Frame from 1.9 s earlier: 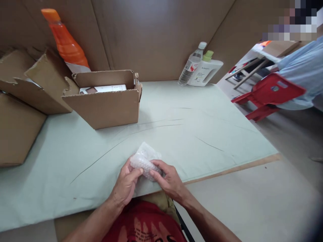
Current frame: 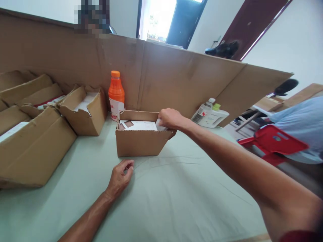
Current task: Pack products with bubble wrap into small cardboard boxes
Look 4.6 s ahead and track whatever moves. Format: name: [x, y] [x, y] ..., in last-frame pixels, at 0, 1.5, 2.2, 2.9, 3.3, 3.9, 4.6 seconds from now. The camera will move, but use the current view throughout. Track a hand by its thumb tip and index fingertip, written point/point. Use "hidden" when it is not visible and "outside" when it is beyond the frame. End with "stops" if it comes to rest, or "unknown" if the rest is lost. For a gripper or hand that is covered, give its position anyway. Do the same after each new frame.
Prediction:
small cardboard box with white product carton: [143, 134] [59, 159] [51, 148] stops
bubble wrap strip: [161, 124] [68, 121] [68, 121] [68, 121] [68, 121] [68, 121] [65, 115]
left hand: [132, 167]/[135, 164] [68, 195]/[37, 187] [79, 190]/[57, 185] [128, 169]/[127, 160] [156, 236]/[157, 201] [123, 197]/[130, 185] [107, 157]/[109, 147]
right hand: [163, 123]/[161, 122] [100, 149]/[100, 135] [87, 190]/[83, 177] [139, 176]/[135, 168] [181, 177]/[180, 166] [187, 180]/[183, 176] [67, 112]/[66, 114]

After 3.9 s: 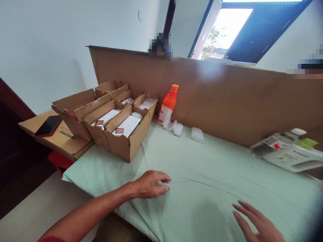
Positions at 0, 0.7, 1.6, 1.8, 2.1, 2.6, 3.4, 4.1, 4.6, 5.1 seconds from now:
bubble wrap strip: [136, 116] [135, 112] [187, 117] [185, 121] [175, 120] hidden hidden hidden hidden hidden
bubble wrap strip: [147, 104] [147, 104] [147, 104] [147, 104] [147, 104] [145, 104] [189, 124] stops
bubble wrap strip: hidden hidden [121, 110] [121, 110] [121, 110] [121, 110] [121, 110] [119, 109] [127, 98] [140, 81]
left hand: [167, 188]/[172, 182] [151, 153]/[154, 145] [152, 154]/[156, 151] stops
right hand: [236, 211]/[231, 207] [137, 111]/[135, 112] [194, 116]/[193, 123] [190, 117]/[190, 124] [159, 101]/[158, 102] [149, 100]/[149, 100] [186, 110]/[185, 110] [121, 109]/[119, 111] unknown

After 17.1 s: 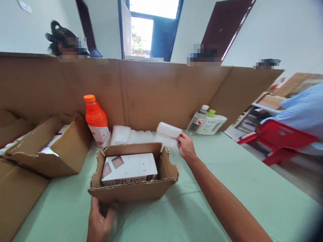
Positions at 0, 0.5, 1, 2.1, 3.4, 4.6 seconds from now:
small cardboard box with white product carton: [132, 176] [128, 176] [115, 168] [125, 178] stops
long bubble wrap strip: [168, 134] [190, 176] [190, 176] outside outside [176, 241]
left hand: [114, 197]/[103, 183] [106, 202]/[97, 194] [106, 200]/[93, 186] outside/[172, 236] outside outside
right hand: [172, 134]/[169, 134] [187, 187]/[182, 172] [153, 195]/[153, 173] unknown

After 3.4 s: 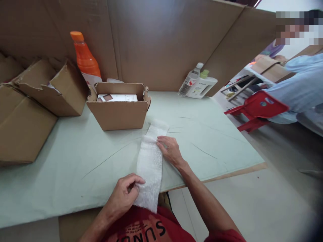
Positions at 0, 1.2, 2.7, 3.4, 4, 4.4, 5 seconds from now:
long bubble wrap strip: [151, 165] [153, 153] [151, 147] [153, 139] [154, 138] [152, 146] [148, 158]
left hand: [137, 187]/[142, 185] [139, 165]/[141, 156] [140, 160]/[139, 154] [137, 162]/[148, 155] [139, 157]/[148, 151] [143, 154]/[147, 148] [140, 162]/[142, 154]
right hand: [158, 143]/[156, 142] [168, 130]/[169, 124] [147, 192]/[146, 169] [158, 147]/[159, 147] [155, 156]/[150, 154] [161, 166]/[157, 162] [158, 165]/[155, 159]

